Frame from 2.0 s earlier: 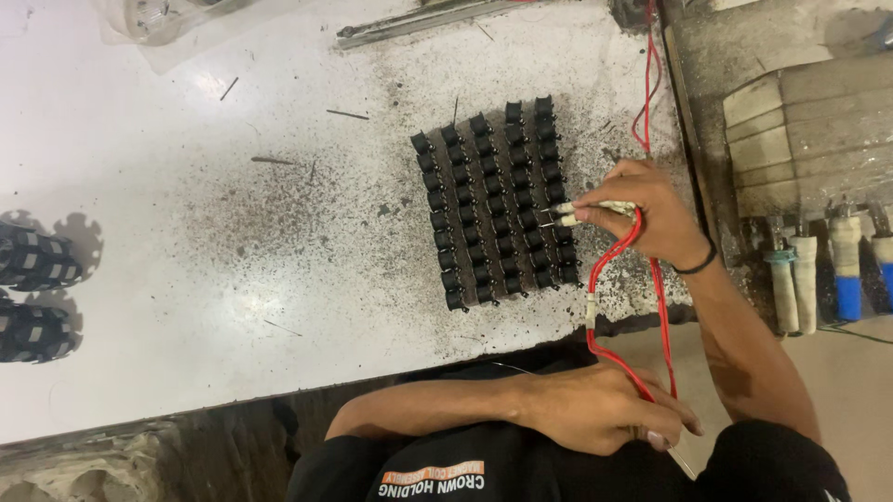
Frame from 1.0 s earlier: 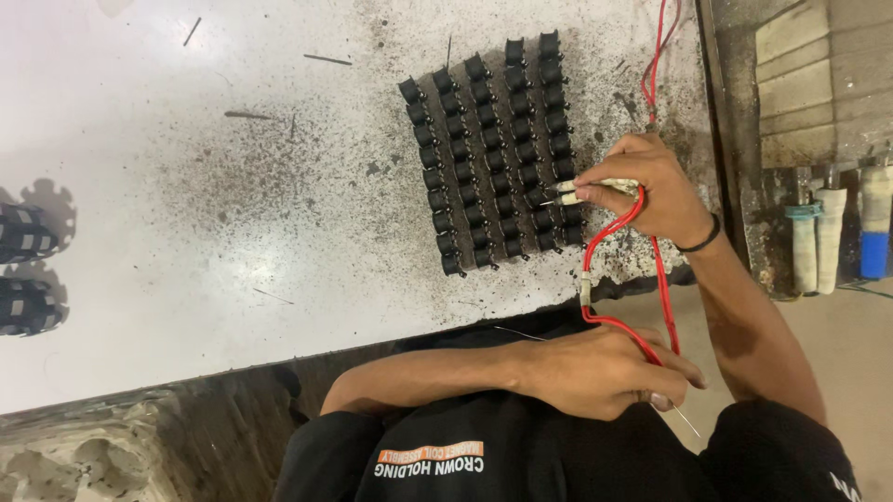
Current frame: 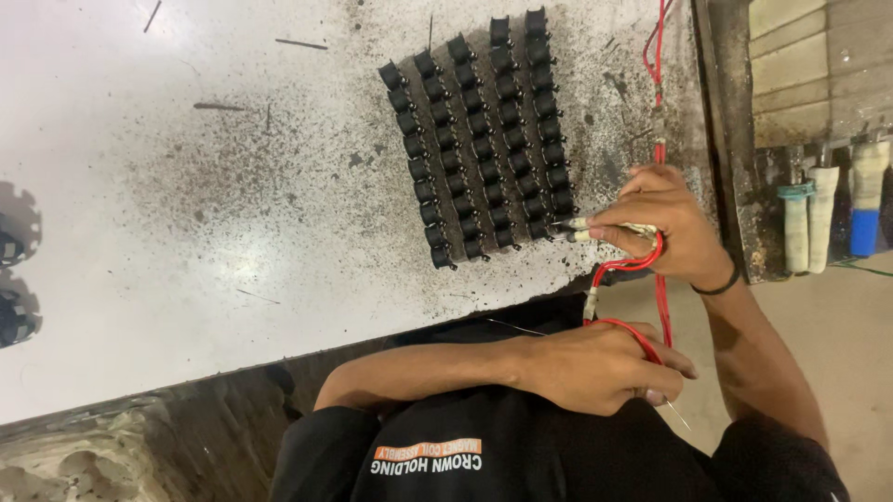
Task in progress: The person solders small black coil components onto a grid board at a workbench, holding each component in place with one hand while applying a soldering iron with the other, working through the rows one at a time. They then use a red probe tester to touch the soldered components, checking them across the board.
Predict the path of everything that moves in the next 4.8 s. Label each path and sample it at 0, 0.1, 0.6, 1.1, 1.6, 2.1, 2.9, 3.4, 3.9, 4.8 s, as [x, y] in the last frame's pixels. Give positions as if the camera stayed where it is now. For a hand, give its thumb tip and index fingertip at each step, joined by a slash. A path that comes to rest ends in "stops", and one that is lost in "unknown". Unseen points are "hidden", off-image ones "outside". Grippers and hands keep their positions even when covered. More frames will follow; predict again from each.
two-pin probe tester with red leads: [617, 227] [609, 227] [602, 245] [581, 219] [566, 207] [569, 172] [552, 130] [550, 103] [550, 73] [531, 49]
thin metal pick tool: [677, 414] [675, 412] [675, 418] [668, 411] [665, 407] [660, 409] [649, 397] [660, 405] [661, 401] [653, 390]
left hand: [632, 395]/[655, 397] [630, 391]/[656, 395] [634, 397]/[654, 397] [628, 388]/[645, 389] [628, 387]/[645, 389] [626, 389]/[643, 387] [624, 385]/[637, 380] [625, 388]/[638, 385] [626, 386]/[636, 384] [627, 378]/[637, 373]
right hand: [596, 239]/[593, 225] [590, 237]/[587, 225] [587, 249]/[579, 240] [560, 231]/[556, 220] [553, 213]/[546, 202] [548, 184]/[546, 172] [530, 144]/[526, 131] [534, 121]/[532, 103] [531, 96]/[527, 77] [505, 66]/[499, 47]

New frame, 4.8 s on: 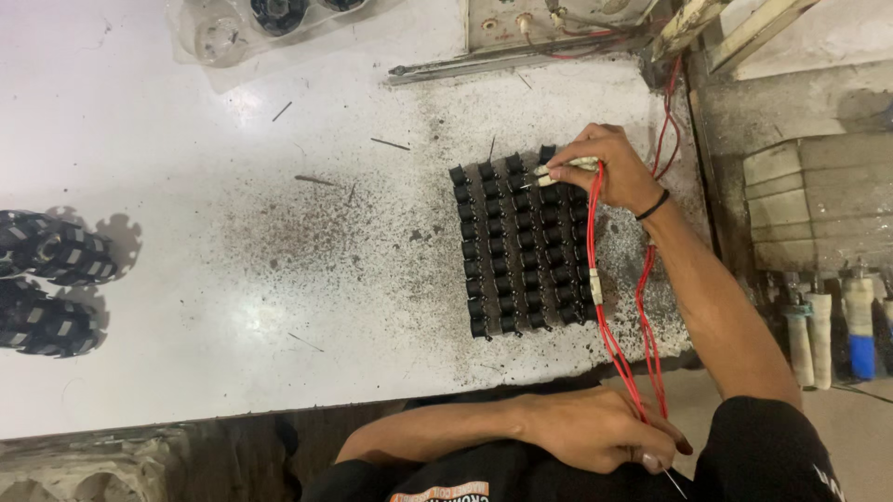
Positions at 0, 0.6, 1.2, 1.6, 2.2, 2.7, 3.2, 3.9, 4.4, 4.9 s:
two-pin probe tester with red leads: [571, 167] [566, 148] [539, 153] [544, 175] [553, 199] [558, 218] [554, 222] [564, 252] [556, 261] [560, 283]
thin metal pick tool: [674, 482] [670, 472] [672, 470] [674, 485] [679, 491] [678, 489] [677, 494] outside [672, 499] outside
left hand: [647, 468]/[658, 463] [642, 456]/[646, 453] [641, 456]/[653, 453] [645, 467]/[657, 463] [647, 472]/[660, 468] [642, 473]/[656, 471] [642, 474]/[652, 472] [644, 482]/[655, 479] [644, 483]/[653, 481] [640, 487]/[648, 485]
right hand: [548, 177]/[545, 163] [538, 155]/[535, 139] [515, 163]/[514, 149] [526, 184]/[526, 172] [537, 209]/[537, 197] [546, 227]/[544, 215] [538, 233]/[538, 222] [547, 260]/[547, 249] [540, 268]/[539, 257] [546, 290]/[546, 279]

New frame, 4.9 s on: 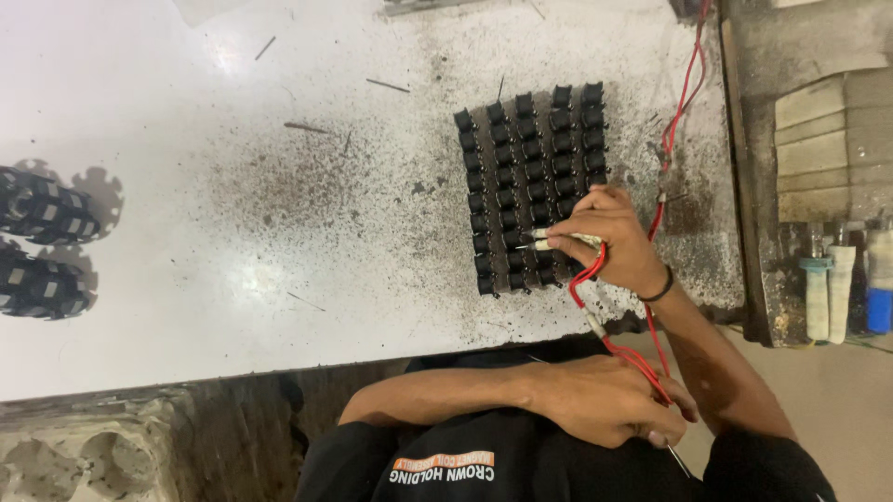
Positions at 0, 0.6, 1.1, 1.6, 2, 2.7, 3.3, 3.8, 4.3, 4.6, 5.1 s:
two-pin probe tester with red leads: [569, 238] [579, 264] [584, 273] [573, 283] [555, 283] [538, 262] [540, 242] [537, 218] [546, 197] [532, 200] [534, 175]
thin metal pick tool: [678, 459] [679, 464] [675, 464] [665, 451] [678, 462] [667, 449] stops
right hand: [555, 246]/[555, 235] [564, 271]/[562, 259] [567, 281]/[563, 271] [555, 290]/[549, 282] [544, 294]/[538, 284] [525, 271]/[518, 260] [523, 252]/[520, 241] [524, 227]/[521, 216] [527, 212]/[525, 202] [514, 208]/[512, 200] [519, 184]/[518, 172]

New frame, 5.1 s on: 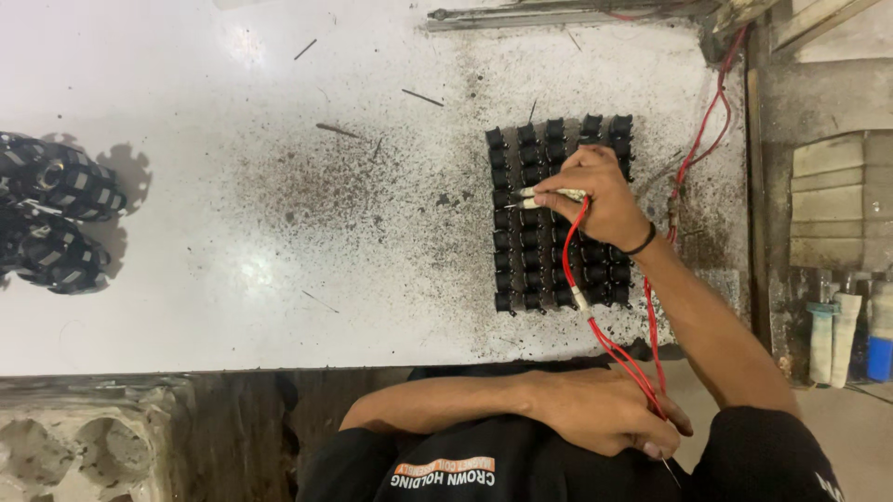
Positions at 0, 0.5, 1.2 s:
two-pin probe tester with red leads: [555, 197] [564, 179] [559, 154]
right hand: [540, 204]/[540, 193] [544, 193]/[545, 181] [543, 163]/[545, 149]

